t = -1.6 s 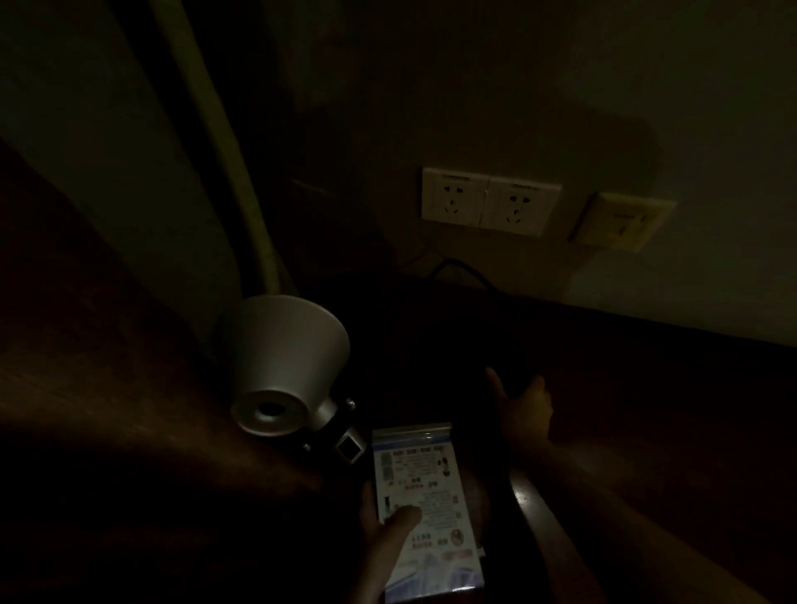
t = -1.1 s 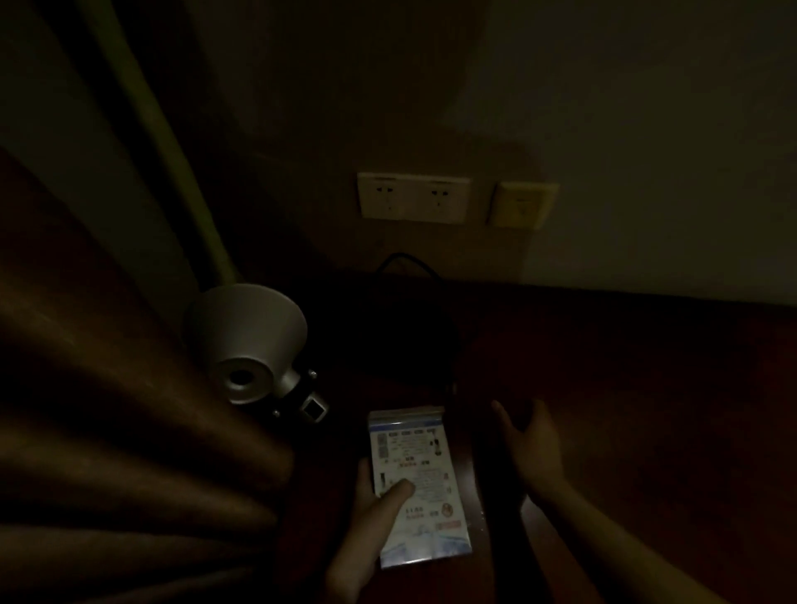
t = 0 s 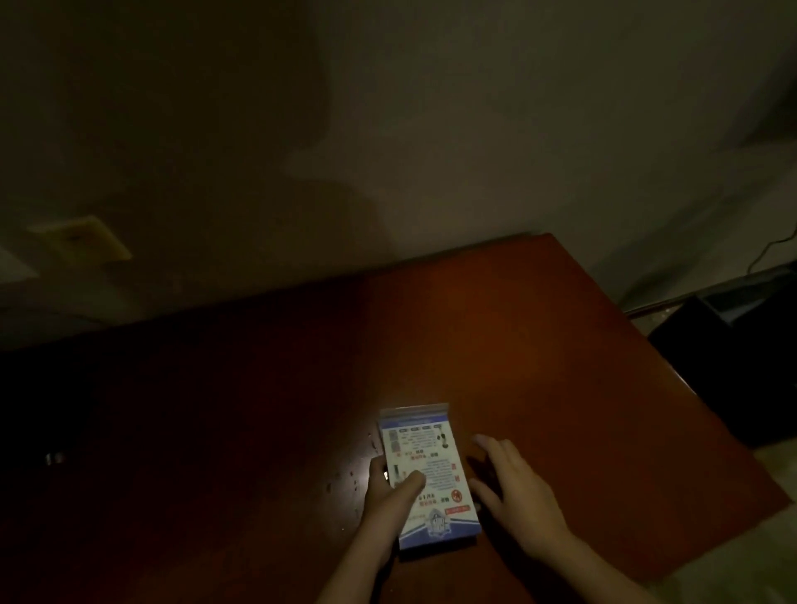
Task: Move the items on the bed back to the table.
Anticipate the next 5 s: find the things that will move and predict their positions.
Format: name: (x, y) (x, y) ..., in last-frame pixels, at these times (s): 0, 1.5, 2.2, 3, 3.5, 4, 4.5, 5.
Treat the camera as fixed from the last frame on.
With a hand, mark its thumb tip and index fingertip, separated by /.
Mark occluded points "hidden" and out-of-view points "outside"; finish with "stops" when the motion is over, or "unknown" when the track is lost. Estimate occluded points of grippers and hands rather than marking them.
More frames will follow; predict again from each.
acrylic sign stand with white and blue cartoon card: (428, 478) (428, 439) (428, 439) (437, 458) (458, 412) (432, 314) (425, 292) (423, 295)
left hand: (423, 479)/(405, 453) (393, 399)/(368, 338) (392, 396)/(368, 338) (379, 486)/(363, 416) (380, 490)/(365, 402) (399, 418)/(373, 348) (404, 392)/(377, 325) (396, 381)/(366, 346)
right hand: (466, 468)/(468, 428) (435, 283)/(435, 275) (441, 338)/(444, 302) (457, 456)/(451, 446) (476, 417)/(462, 405) (447, 318)/(438, 310) (442, 301)/(435, 286) (468, 352)/(462, 330)

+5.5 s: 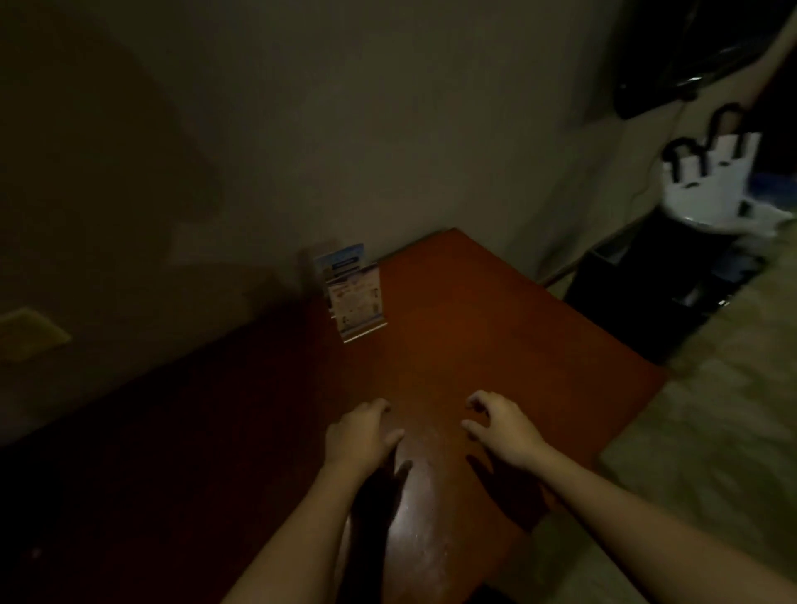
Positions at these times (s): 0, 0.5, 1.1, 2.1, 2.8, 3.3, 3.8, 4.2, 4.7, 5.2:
left hand: (405, 425)/(391, 401) (643, 570)/(633, 528) outside unknown
right hand: (460, 415)/(462, 398) outside outside unknown

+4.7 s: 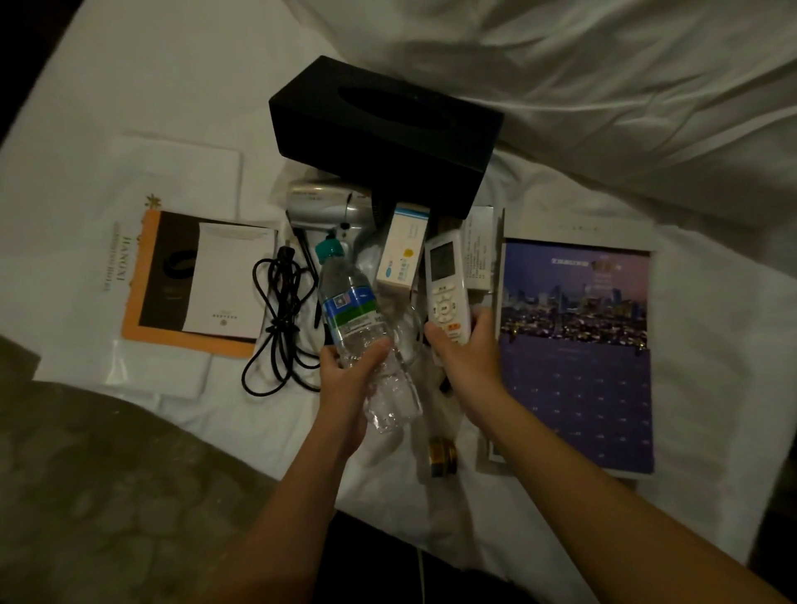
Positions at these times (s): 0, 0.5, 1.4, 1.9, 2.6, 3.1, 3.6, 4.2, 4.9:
water bottle with teal cap: (361, 331) (366, 338) (367, 356) (329, 364) (331, 368) (325, 378) (249, 477) outside hidden
white remote control: (447, 289) (458, 291) (459, 317) (434, 316) (453, 330) (464, 331) (417, 408) outside outside
glass ashtray: (408, 331) hidden hidden (397, 349) (403, 356) (412, 363) (349, 460) outside outside
small black square charger: (443, 334) (443, 334) (443, 334) (399, 351) (396, 350) (404, 359) (334, 462) outside outside
left hand: (387, 344)/(361, 331) (394, 357)/(366, 337) (401, 380)/(371, 354) (361, 382)/(337, 363) (356, 388)/(331, 367) (352, 399)/(319, 378) (289, 511)/(248, 491) outside unknown
right hand: (425, 321)/(456, 312) (443, 325)/(471, 312) (437, 355)/(446, 332) (410, 345)/(426, 313) (424, 362)/(435, 331) (439, 370)/(445, 344) (384, 475)/(382, 431) outside unknown

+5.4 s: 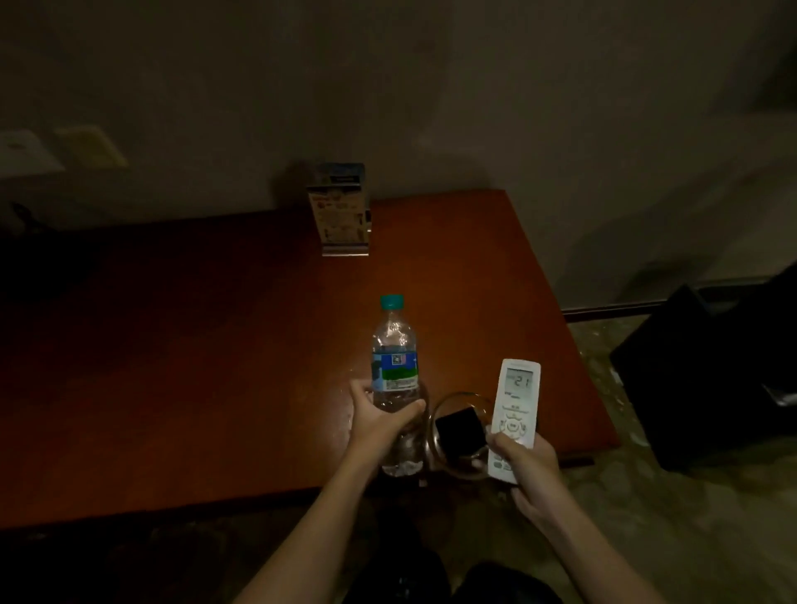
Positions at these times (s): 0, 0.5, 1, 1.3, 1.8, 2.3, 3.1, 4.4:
water bottle with teal cap: (396, 381) (382, 318) (380, 289) (383, 289) (386, 287) (403, 249) (398, 192) (406, 195)
white remote control: (514, 418) (493, 348) (510, 305) (512, 285) (510, 258) (510, 266) stops
glass ashtray: (463, 435) (455, 368) (457, 359) stops
small black square charger: (461, 432) (452, 365) (452, 356) (452, 356) (452, 356) (452, 356) (452, 356) (414, 294)
left hand: (422, 407)/(385, 385) (416, 320)/(370, 298) (412, 283)/(370, 268) (416, 285)/(377, 264) (419, 284)/(381, 261) (434, 244)/(393, 226) (422, 199)/(386, 178) (373, 299)/(346, 279)
right hand: (484, 439)/(496, 418) (471, 364)/(479, 349) (491, 311)/(495, 304) (498, 289)/(517, 275) (493, 267)/(515, 251) (463, 299)/(468, 275) (453, 291)/(454, 273) (400, 294)/(407, 265)

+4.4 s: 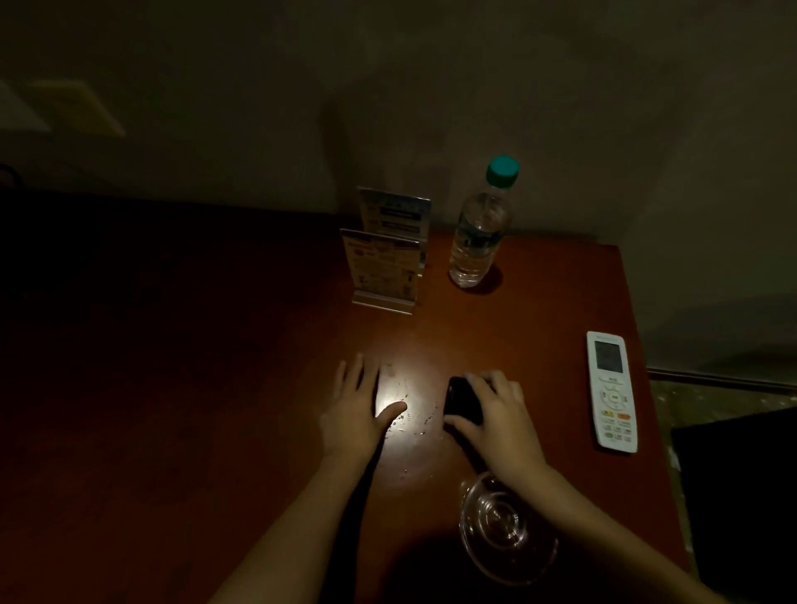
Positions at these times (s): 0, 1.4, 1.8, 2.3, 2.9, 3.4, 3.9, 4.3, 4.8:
glass ashtray: (507, 527) (481, 347) (452, 323) (452, 333) (452, 333) (452, 333) hidden hidden hidden
small black square charger: (462, 401) (403, 348) (403, 348) (403, 348) (403, 348) (403, 348) hidden hidden hidden
left hand: (405, 395)/(375, 351) (400, 395)/(364, 344) (400, 396)/(363, 344) (387, 388)/(362, 339) (526, 499)/(524, 449) outside unknown
right hand: (443, 410)/(462, 360) (439, 370)/(497, 306) (418, 346)/(471, 286) (441, 371)/(480, 323) (595, 566)/(652, 527) outside unknown

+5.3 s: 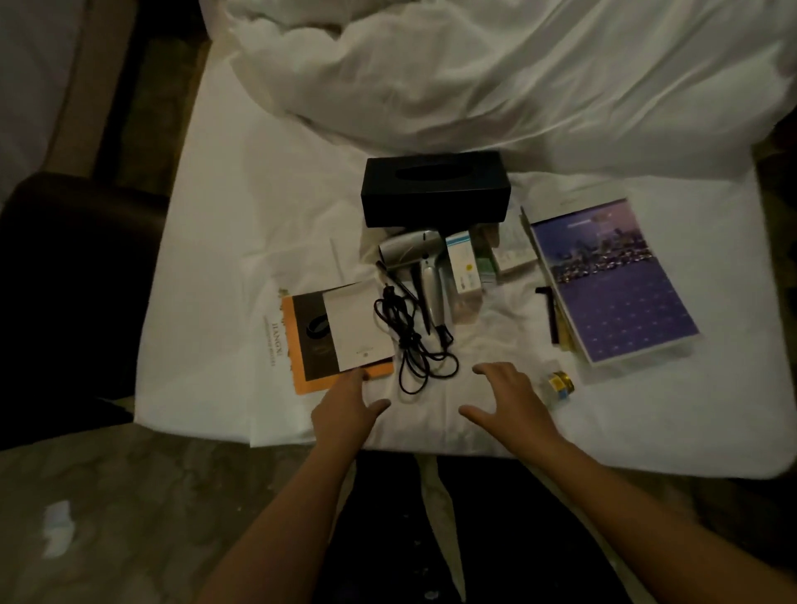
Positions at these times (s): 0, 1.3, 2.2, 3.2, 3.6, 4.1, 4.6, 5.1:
small hexagonal gold jar: (559, 385) (455, 269) (402, 328) (388, 326) (387, 328) (401, 312) (584, 411) outside
small blue and white box: (463, 263) (461, 247) (378, 330) (366, 330) (365, 330) (375, 308) (526, 372) outside
stack of paper envelopes and white plastic bag: (334, 336) (335, 335) (330, 336) (309, 339) (301, 336) (299, 305) (429, 348) outside
left hand: (390, 395)/(366, 371) (377, 339)/(324, 306) (321, 331)/(288, 327) (293, 332)/(268, 324) (285, 330)/(269, 310) (283, 287)/(266, 259) (417, 313)/(408, 257) outside
right hand: (460, 403)/(472, 366) (446, 271)/(461, 247) (378, 339)/(398, 318) (364, 333)/(385, 316) (363, 334)/(383, 317) (372, 318)/(397, 302) (523, 400)/(565, 382) outside

